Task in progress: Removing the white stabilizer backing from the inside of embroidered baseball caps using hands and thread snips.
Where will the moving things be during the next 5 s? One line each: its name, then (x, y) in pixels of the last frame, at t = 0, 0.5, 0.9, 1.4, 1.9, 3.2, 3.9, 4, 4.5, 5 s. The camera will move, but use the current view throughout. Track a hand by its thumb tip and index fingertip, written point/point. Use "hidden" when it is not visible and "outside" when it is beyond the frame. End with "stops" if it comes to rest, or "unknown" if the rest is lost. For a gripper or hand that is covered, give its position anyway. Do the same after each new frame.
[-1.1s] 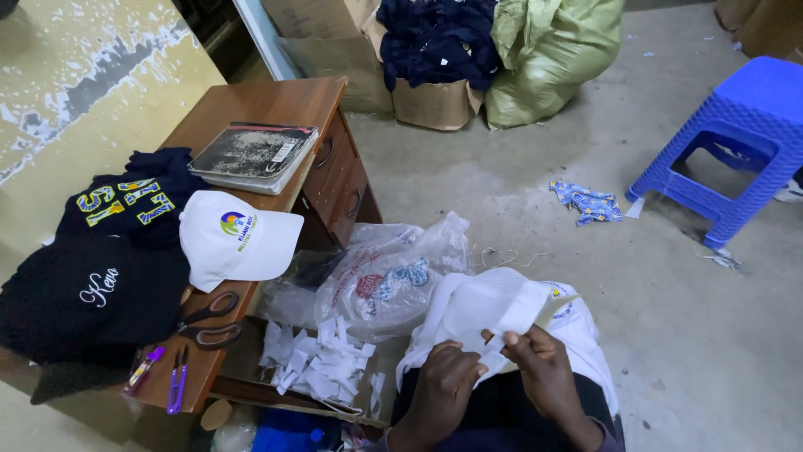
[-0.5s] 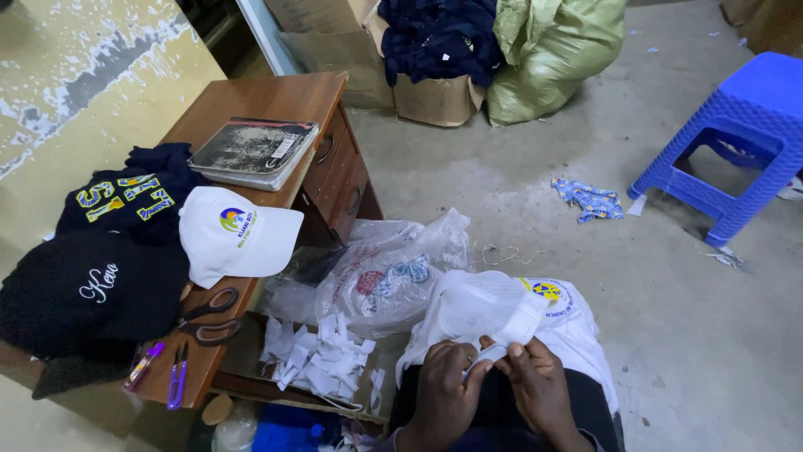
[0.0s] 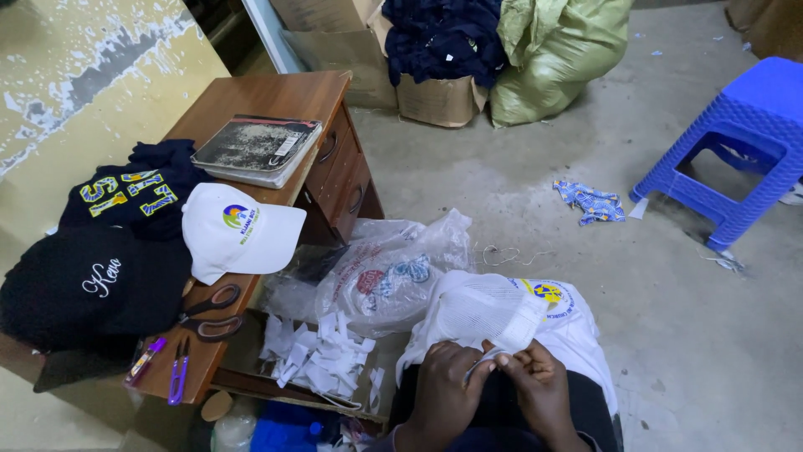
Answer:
beige and white mesh baseball cap: (487, 316) (490, 319) (490, 320) (493, 317) (488, 320) (493, 324) (506, 362) (521, 383) (504, 366) (498, 380)
left hand: (491, 360)/(483, 360) (494, 362)/(490, 365) (496, 362)/(491, 363) (492, 366)/(491, 356) (497, 370)/(492, 366) (508, 391)/(499, 391) (449, 351)/(455, 347) (442, 330)/(441, 308) (438, 330)/(445, 317) (437, 347)/(441, 329)
right hand: (498, 357)/(495, 338) (500, 359)/(504, 339) (502, 355)/(503, 336) (505, 351)/(509, 331) (504, 353)/(505, 333) (510, 351)/(505, 339) (539, 352)/(527, 351) (559, 359)/(542, 364) (574, 328)/(570, 326) (537, 426)/(505, 386)

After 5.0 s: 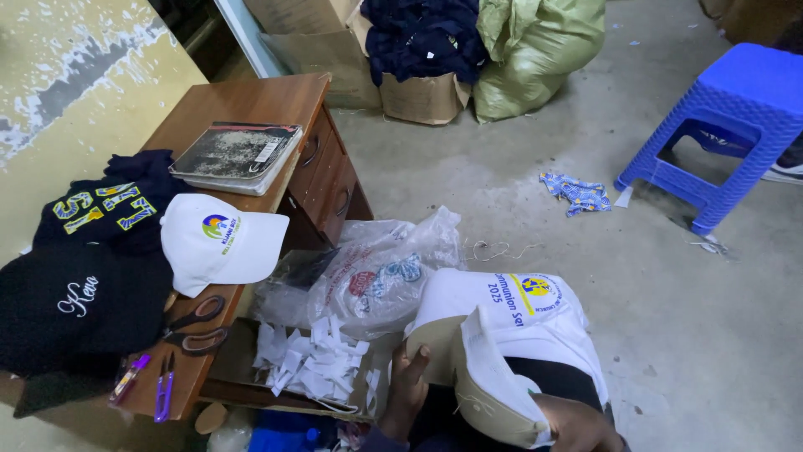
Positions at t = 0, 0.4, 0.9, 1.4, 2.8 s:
beige and white mesh baseball cap: (487, 374) (486, 337) (509, 368) (494, 363) (498, 351)
left hand: (426, 344)/(429, 326) (426, 337)/(431, 327) (434, 312)/(447, 297) (439, 294)/(442, 320) (454, 296)/(445, 316)
right hand: (525, 418)/(494, 379) (525, 354)/(524, 318) (533, 338)/(514, 333) (543, 332)/(522, 326) (548, 293)/(537, 301)

